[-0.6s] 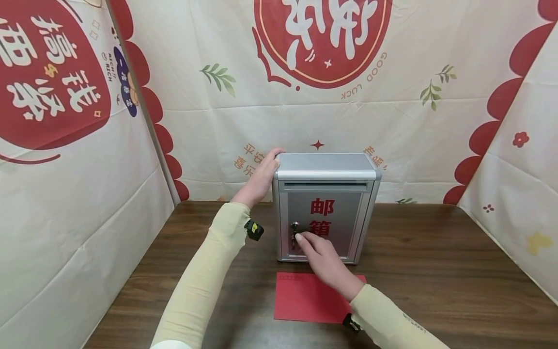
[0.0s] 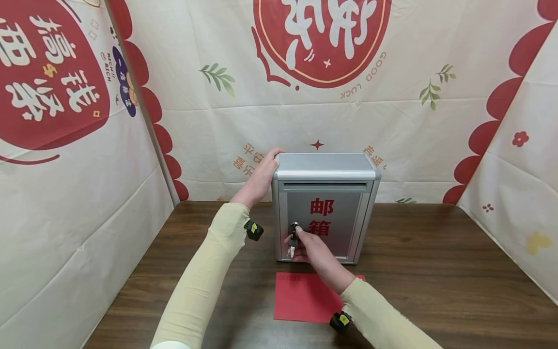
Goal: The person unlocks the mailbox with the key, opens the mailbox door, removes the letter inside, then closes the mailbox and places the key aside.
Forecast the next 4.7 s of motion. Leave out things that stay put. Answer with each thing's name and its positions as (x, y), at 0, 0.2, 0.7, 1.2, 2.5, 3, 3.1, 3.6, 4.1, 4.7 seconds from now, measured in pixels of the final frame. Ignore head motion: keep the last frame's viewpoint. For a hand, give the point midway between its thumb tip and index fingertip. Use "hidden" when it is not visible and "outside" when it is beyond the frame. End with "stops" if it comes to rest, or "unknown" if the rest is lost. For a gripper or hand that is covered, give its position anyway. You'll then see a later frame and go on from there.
bunch of keys: (294, 240) (294, 240) (295, 240) (295, 241) (300, 253) (316, 264) (324, 266) (372, 273) (384, 271) (385, 272)
right hand: (300, 237) (299, 236) (300, 236) (299, 235) (303, 248) (318, 261) (326, 262) (379, 271) (394, 270) (395, 268)

